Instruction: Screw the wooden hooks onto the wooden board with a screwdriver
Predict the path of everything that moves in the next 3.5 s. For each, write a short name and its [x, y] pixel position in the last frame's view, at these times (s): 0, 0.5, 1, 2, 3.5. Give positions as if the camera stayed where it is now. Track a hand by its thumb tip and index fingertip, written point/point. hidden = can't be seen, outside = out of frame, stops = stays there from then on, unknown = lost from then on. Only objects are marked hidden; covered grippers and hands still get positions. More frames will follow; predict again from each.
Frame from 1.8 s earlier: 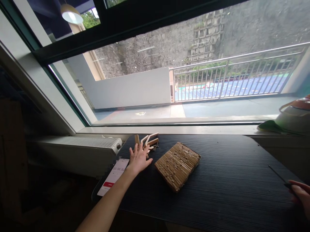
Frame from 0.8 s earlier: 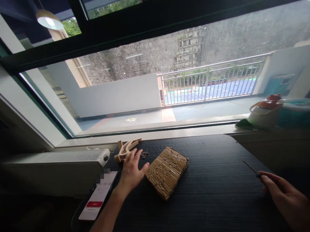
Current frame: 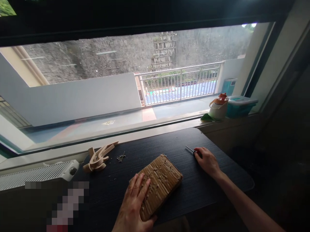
brown wooden board: [159, 185] [138, 181] [142, 198] [138, 202] [153, 207]
left hand: [148, 211]/[149, 180] [135, 198]/[130, 187] [126, 203]/[129, 197] [125, 215]/[124, 204] [141, 227]/[143, 207]
right hand: [196, 152]/[194, 150] [197, 153]/[195, 151] [197, 153]/[195, 151] [197, 153]/[196, 151] [184, 203]/[181, 185]

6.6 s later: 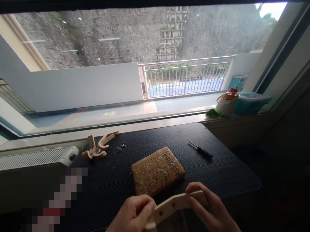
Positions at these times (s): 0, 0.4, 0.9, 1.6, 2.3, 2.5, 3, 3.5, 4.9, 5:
brown wooden board: [157, 171] [161, 178] [172, 204] [172, 209] [149, 220] [147, 223] [146, 223] [162, 186] [161, 168] [161, 168]
wooden hook: [173, 205] [178, 156] [178, 158] [183, 156] [180, 158] [180, 158] [180, 159] [176, 157] [160, 157] [160, 155]
left hand: [152, 192]/[153, 201] [147, 175]/[141, 174] [157, 201]/[143, 183] [154, 198]/[144, 185] [131, 207]/[122, 193] [127, 210]/[119, 196] [124, 211]/[117, 196] [148, 169]/[143, 163] [150, 161]/[149, 152] [150, 159]/[147, 150]
right hand: [190, 198]/[187, 192] [195, 165]/[193, 163] [194, 166]/[191, 164] [198, 165]/[193, 163] [196, 167]/[192, 164] [196, 167]/[192, 164] [196, 167]/[192, 164] [194, 159]/[192, 158] [172, 147]/[172, 149] [171, 144]/[170, 147]

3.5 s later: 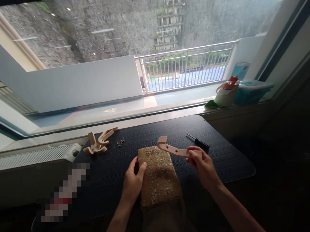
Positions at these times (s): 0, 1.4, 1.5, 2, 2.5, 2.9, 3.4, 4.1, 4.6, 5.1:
brown wooden board: [159, 177] [159, 160] [159, 160] [159, 160] [159, 160] [159, 160] [159, 160] [159, 160] [159, 160] [159, 169]
wooden hook: [172, 150] [158, 150] [157, 149] [153, 129] [153, 135] [153, 138] [154, 139] [154, 140] [153, 141] [171, 136]
left hand: [145, 162]/[141, 156] [147, 155]/[147, 146] [147, 153]/[145, 144] [140, 131]/[143, 127] [141, 138]/[142, 132] [142, 140]/[143, 136] [144, 142]/[145, 142] [145, 141]/[146, 140] [143, 144]/[144, 142] [144, 155]/[145, 149]
right hand: [189, 151]/[188, 150] [169, 140]/[169, 142] [167, 138]/[167, 140] [162, 122]/[162, 126] [161, 127]/[162, 130] [161, 129]/[162, 132] [162, 132]/[163, 135] [163, 132]/[164, 135] [162, 134]/[163, 137] [179, 131]/[178, 134]

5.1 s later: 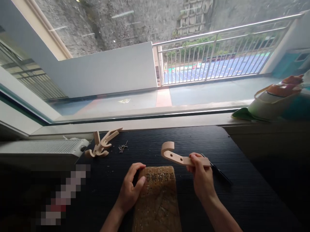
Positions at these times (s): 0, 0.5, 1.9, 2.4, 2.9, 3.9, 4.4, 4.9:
brown wooden board: [157, 200] [157, 202] [155, 215] stops
wooden hook: [179, 159] [173, 163] [153, 175] stops
left hand: [142, 176]/[145, 168] [141, 172]/[145, 166] [135, 177]/[139, 168] [136, 176]/[139, 167] [136, 176]/[139, 167] [135, 176]/[137, 165] [125, 142]/[124, 140] [129, 139]/[128, 135]
right hand: [191, 155]/[188, 157] [186, 156]/[185, 159] [165, 166]/[167, 170] stops

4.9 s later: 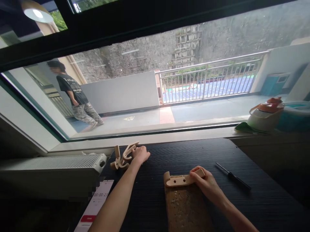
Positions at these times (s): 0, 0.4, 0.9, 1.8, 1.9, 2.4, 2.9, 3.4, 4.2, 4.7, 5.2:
black screwdriver: [233, 177] [233, 177] [233, 177] [233, 177] [233, 177] [233, 177] [233, 177] [233, 175] [209, 173] [198, 170] [185, 166]
wooden hook: [181, 180] [180, 179] [189, 178] [192, 177] [193, 177] [192, 178] [192, 177] [194, 175] [193, 176] [193, 178] [190, 180]
small metal screw: hidden [167, 155] [185, 178] hidden hidden hidden hidden hidden hidden hidden hidden
left hand: [150, 151]/[148, 148] [169, 155]/[168, 157] [183, 175]/[185, 181] [188, 176]/[189, 181] [188, 176]/[190, 181] [186, 176]/[187, 182] [187, 177]/[189, 183] [187, 177]/[189, 183] [186, 177]/[188, 183] [187, 176]/[187, 183] [187, 176]/[189, 179]
right hand: [191, 172]/[192, 176] [192, 172]/[193, 175] [193, 173]/[194, 175] [193, 173]/[193, 175] [193, 173]/[193, 175] [194, 173]/[194, 175] [193, 173]/[193, 176] [238, 181]/[235, 174] [215, 175]/[207, 172] [204, 171]/[197, 169] [189, 167]/[186, 168]

